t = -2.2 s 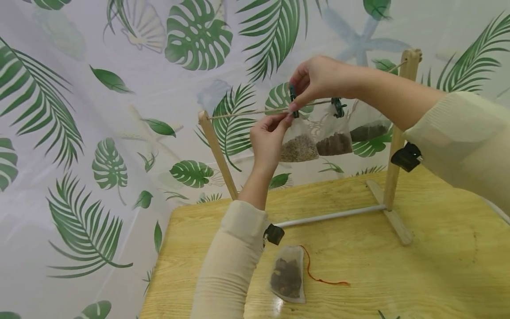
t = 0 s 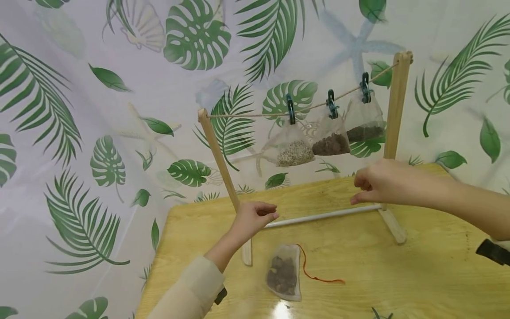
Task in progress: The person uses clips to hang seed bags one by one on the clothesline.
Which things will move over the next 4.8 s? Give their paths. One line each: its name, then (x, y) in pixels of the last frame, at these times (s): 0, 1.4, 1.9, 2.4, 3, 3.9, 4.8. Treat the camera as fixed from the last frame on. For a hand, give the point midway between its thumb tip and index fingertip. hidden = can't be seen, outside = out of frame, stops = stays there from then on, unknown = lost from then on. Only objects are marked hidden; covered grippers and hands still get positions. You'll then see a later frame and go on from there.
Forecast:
dark seed bag with red string: (284, 272) (284, 272) (284, 271) (284, 272) (282, 271) (281, 250) (259, 192)
dark teal clip: (382, 315) (382, 315) (382, 315) (371, 296) (359, 274) (342, 239) (311, 170)
left hand: (284, 206) (286, 244) (286, 247) (285, 248) (284, 241) (282, 231) (260, 178)
right hand: (356, 197) (371, 275) (370, 297) unknown

